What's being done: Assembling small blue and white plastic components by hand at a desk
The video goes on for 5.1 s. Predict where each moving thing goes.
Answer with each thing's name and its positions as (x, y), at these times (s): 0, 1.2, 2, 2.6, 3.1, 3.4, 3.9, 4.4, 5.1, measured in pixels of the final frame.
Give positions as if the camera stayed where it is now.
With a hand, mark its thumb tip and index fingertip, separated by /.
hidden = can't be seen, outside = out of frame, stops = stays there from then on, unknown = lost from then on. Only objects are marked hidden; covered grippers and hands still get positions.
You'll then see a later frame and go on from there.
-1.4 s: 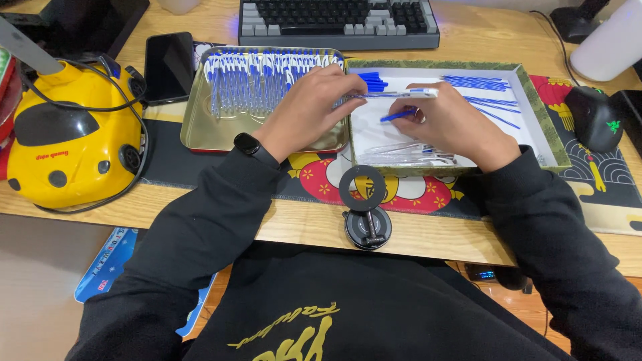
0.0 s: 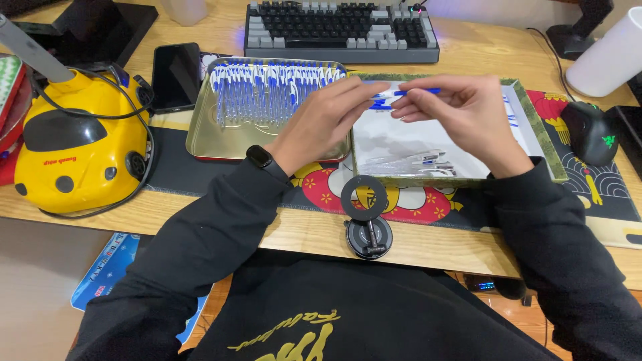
clear pen barrel with white clip: (379, 95) (365, 120) (366, 122) (365, 122) (365, 123) (364, 122) (366, 122) (362, 118) (365, 117)
blue plastic pen plunger: (416, 92) (400, 121) (399, 124) (399, 124) (398, 124) (398, 124) (399, 123) (398, 120) (394, 116)
left hand: (372, 103)/(393, 87) (385, 122)/(386, 119) (384, 123)/(384, 121) (384, 124)/(384, 122) (384, 123)/(383, 121) (383, 123)/(383, 122) (383, 125)/(386, 121) (380, 123)/(383, 116) (379, 117)/(391, 112)
right hand: (410, 95)/(399, 86) (418, 84)/(415, 73) (387, 76)/(398, 47) (381, 66)/(398, 65) (382, 62)/(400, 62) (383, 60)/(401, 66) (385, 60)/(401, 67) (399, 94)/(392, 103) (404, 119)/(394, 111)

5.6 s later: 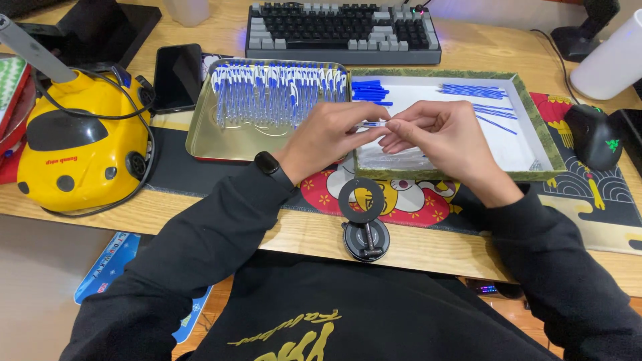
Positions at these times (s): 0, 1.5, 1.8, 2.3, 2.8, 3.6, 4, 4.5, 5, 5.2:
clear pen barrel with white clip: (369, 124) (385, 110) (388, 110) (293, 63) (206, 54) (211, 61) (214, 65) (215, 74) (217, 87) (217, 87)
blue plastic pen plunger: (386, 123) (399, 107) (402, 108) (296, 30) hidden hidden hidden hidden hidden hidden
clear pen barrel with white clip: hidden hidden hidden hidden hidden hidden (401, 151) (405, 135) (409, 105) (401, 112)
left hand: (381, 131)/(393, 117) (378, 119)/(392, 94) (367, 117)/(389, 101) (295, 66)/(292, 41) (207, 63)/(203, 72) (215, 81)/(206, 79) (220, 75)/(210, 80) (237, 48)/(241, 59) (370, 115)/(376, 106) (371, 123)/(376, 109)
right hand: (390, 126)/(383, 126) (411, 106)/(403, 111) (410, 106)/(402, 110) (411, 118)/(395, 123) (411, 123)/(401, 130) (407, 132)/(397, 139) (427, 154)/(423, 145) (432, 136)/(430, 130) (436, 109)/(437, 101) (430, 113)/(430, 109)

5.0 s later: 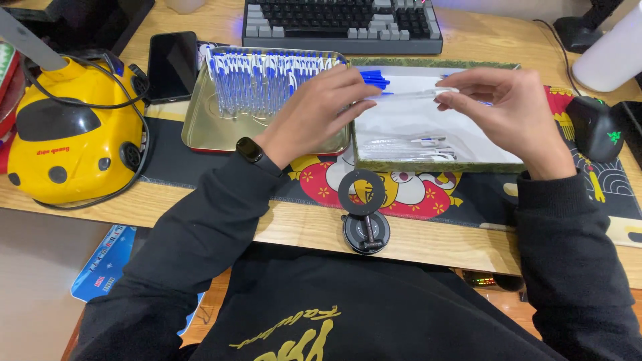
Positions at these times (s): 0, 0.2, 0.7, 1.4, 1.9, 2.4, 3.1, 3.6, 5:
clear pen barrel with white clip: (411, 95) (403, 102) (401, 107) (399, 106) (393, 108) (382, 108) (375, 100) (373, 100) (387, 82)
left hand: (371, 105)/(378, 96) (372, 113)/(377, 99) (374, 117)/(371, 111) (372, 116)/(371, 111) (366, 112)/(368, 107) (364, 109)/(367, 102) (365, 106)/(370, 98) (362, 105)/(367, 99) (361, 98)/(357, 92)
right hand: (438, 99)/(439, 90) (433, 103)/(432, 99) (440, 93)/(435, 101) (510, 108)/(512, 112) (525, 155)/(521, 149) (541, 162)/(538, 166) (389, 113)/(385, 102) (392, 110)/(388, 104) (439, 64)/(439, 67)

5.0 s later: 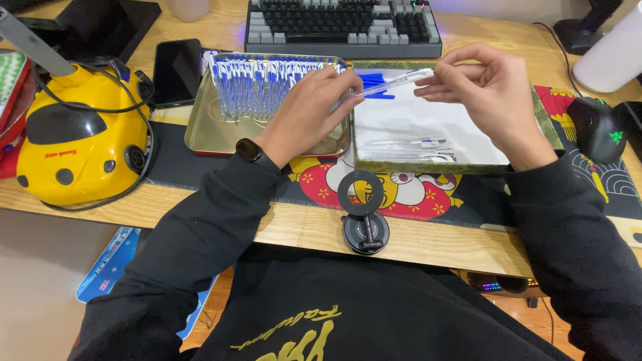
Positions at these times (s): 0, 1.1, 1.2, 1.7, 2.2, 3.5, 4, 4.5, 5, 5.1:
thin blue ink refill: hidden hidden hidden hidden (502, 84) (465, 93) (466, 96) (470, 93) (470, 99) (471, 98)
right hand: (437, 67)/(438, 69) (433, 70)/(437, 72) (429, 72)/(427, 70) (416, 98)/(413, 82) (511, 82)/(509, 85) (478, 102)/(477, 103) (483, 105)/(478, 103) (487, 101)/(485, 102) stops

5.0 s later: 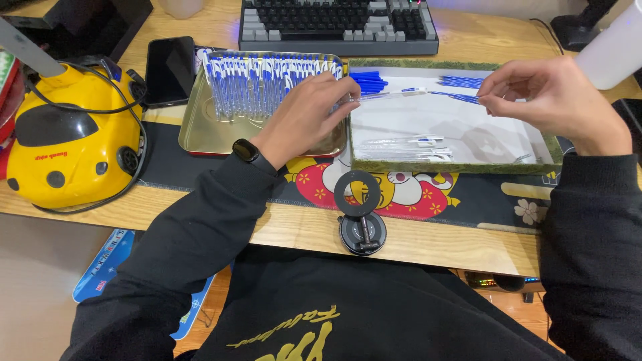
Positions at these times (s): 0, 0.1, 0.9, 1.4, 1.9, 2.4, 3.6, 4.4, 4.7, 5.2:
clear pen barrel with white clip: (381, 95) (381, 95) (380, 97) (378, 101) (383, 89) (385, 77) (385, 86) (387, 81) (386, 80) (365, 100)
thin blue ink refill: (467, 96) (469, 96) (465, 98) (457, 101) (420, 81) (387, 76) (385, 86) (387, 81) (384, 81) hidden
blue plastic pen plunger: (376, 95) (376, 95) (376, 95) (376, 95) (376, 95) (376, 95) (383, 110) (439, 79) (454, 70) (407, 92)
left hand: (355, 105)/(353, 100) (355, 105)/(353, 100) (355, 107)/(354, 100) (354, 108)/(357, 100) (357, 102)/(355, 95) (357, 99)/(362, 89) (357, 102)/(362, 92) (360, 99)/(357, 93) (358, 99)/(354, 93) (373, 107)/(379, 91)
right hand: (482, 103)/(480, 101) (484, 102)/(481, 101) (478, 104)/(476, 102) (472, 105)/(471, 105) (435, 80)/(434, 84) (387, 114)/(382, 80) (382, 114)/(377, 105) (407, 80)/(410, 93) (427, 70)/(422, 59) (386, 99)/(382, 94)

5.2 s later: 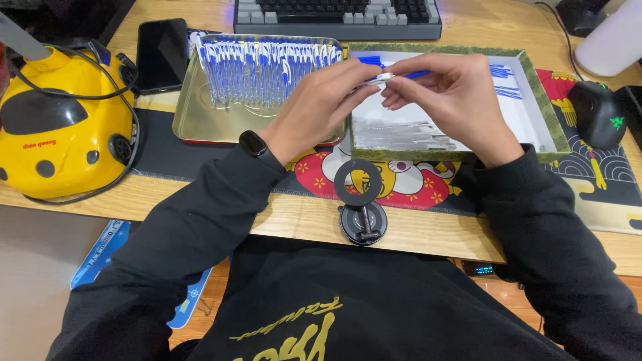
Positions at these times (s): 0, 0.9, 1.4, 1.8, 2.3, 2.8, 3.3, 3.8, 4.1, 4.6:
clear pen barrel with white clip: (367, 84) (365, 87) (358, 88) (363, 91) (363, 96) (377, 78) (378, 89) (358, 61) (273, 13) (220, 34)
blue plastic pen plunger: (411, 75) (405, 76) (396, 81) (395, 87) (393, 95) (407, 77) (392, 89) (382, 51) outside (220, 24)
left hand: (375, 91)/(381, 75) (379, 97)/(382, 82) (376, 95)/(379, 83) (380, 101)/(387, 81) (380, 107)/(390, 62) (372, 90)/(375, 75) (373, 96)/(377, 85) (352, 77)/(365, 57) (259, 49)/(271, 0) (228, 68)/(219, 34)
right hand: (389, 83)/(385, 78) (379, 86)/(387, 86) (397, 85)/(391, 92) (392, 93)/(385, 95) (380, 98)/(375, 101) (420, 70)/(385, 75) (393, 91)/(385, 85) (396, 83)/(382, 74) (421, 68)/(410, 81) (412, 86)/(404, 100)

